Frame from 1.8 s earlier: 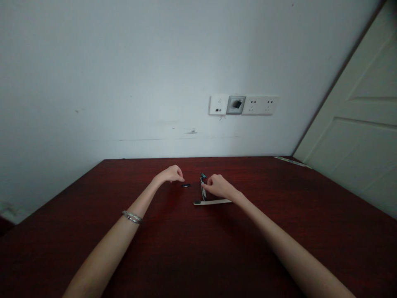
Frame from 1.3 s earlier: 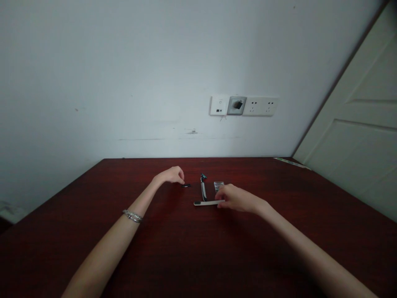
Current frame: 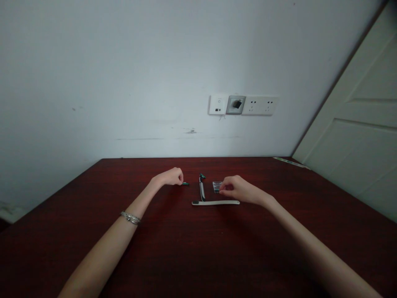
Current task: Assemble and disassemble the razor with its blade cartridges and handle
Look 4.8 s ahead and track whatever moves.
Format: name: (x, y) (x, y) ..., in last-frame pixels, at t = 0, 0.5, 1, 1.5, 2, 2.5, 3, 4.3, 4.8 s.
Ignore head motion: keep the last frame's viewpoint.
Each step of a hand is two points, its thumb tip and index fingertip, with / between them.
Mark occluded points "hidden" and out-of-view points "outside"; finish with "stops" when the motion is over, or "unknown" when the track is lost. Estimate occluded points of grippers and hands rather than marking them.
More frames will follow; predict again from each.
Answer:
small blade cartridge: (185, 184) (203, 176) (215, 181) (217, 178) (217, 178) (219, 179) (219, 185) stops
left hand: (179, 183)/(182, 185) (198, 175)/(200, 178) (209, 182)/(213, 185) (212, 180)/(212, 181) (214, 179)/(214, 180) (213, 176)/(213, 178) stops
right hand: (222, 191)/(221, 194) (223, 178)/(219, 177) (222, 182)/(218, 182) (222, 180)/(220, 180) (221, 179)/(220, 177) (223, 181)/(222, 180) (223, 186)/(222, 186) stops

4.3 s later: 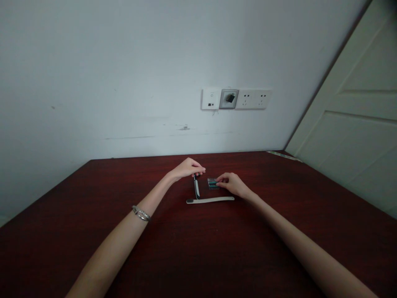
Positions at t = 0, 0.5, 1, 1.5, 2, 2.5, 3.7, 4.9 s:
black and silver razor: (197, 185) (197, 185) (197, 185) (197, 185) (197, 185) (197, 185) (198, 187) (229, 166)
long white handle: (210, 199) (210, 199) (210, 199) (210, 199) (209, 201) (211, 199) (274, 188) (274, 188)
left hand: (206, 170)/(206, 173) (206, 171)/(206, 174) (206, 171)/(206, 174) (195, 166)/(195, 167) (181, 166)/(182, 168) (190, 174)/(188, 178) (198, 184)/(195, 186) (229, 164)/(226, 172)
right hand: (218, 184)/(216, 182) (217, 184)/(216, 183) (217, 184)/(216, 183) (217, 181)/(216, 181) (211, 202)/(210, 199) (216, 200)/(215, 200) (267, 182)/(271, 183) (231, 177)/(231, 181)

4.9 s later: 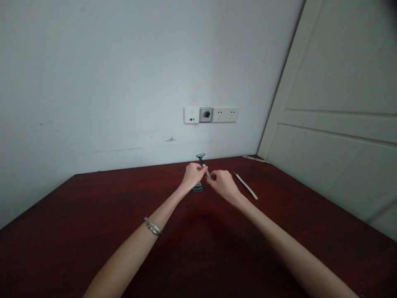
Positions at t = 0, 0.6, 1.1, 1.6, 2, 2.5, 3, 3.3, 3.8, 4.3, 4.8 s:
black and silver razor: (205, 168) (253, 180) (248, 181) stops
clear cartridge case: (197, 188) (198, 185) (197, 186) (197, 186) (203, 183) (235, 183) (238, 183) (236, 182) stops
left hand: (207, 167)/(205, 174) (202, 189)/(198, 178) (199, 194)/(198, 183) (199, 192)/(198, 186) (206, 189)/(204, 184) (237, 189)/(230, 183) (242, 189)/(235, 182) (243, 188)/(231, 179) (187, 174)/(182, 169) (161, 181)/(163, 178) (161, 184)/(165, 180)
right hand: (208, 177)/(209, 181) (255, 185)/(257, 190) (250, 185)/(253, 189) (250, 185)/(253, 189) (250, 183)/(255, 189) (258, 176)/(260, 181) (258, 176)/(260, 181) (253, 176)/(254, 181) (214, 177)/(216, 181) (194, 185)/(194, 180) (196, 185)/(194, 181)

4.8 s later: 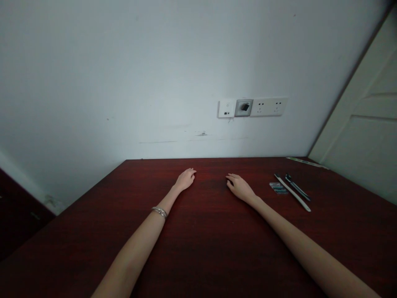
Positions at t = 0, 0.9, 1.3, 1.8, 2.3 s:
clear cartridge case: (279, 189) (279, 189) (279, 189) (279, 187) (257, 184)
left hand: (193, 175)/(196, 172) (193, 175)/(196, 171) (193, 175)/(196, 171) (193, 175)/(196, 171) (217, 179)/(218, 169)
right hand: (228, 181)/(226, 176) (232, 179)/(227, 174) (276, 183)/(267, 174) (286, 193)/(275, 181) (263, 191)/(254, 173)

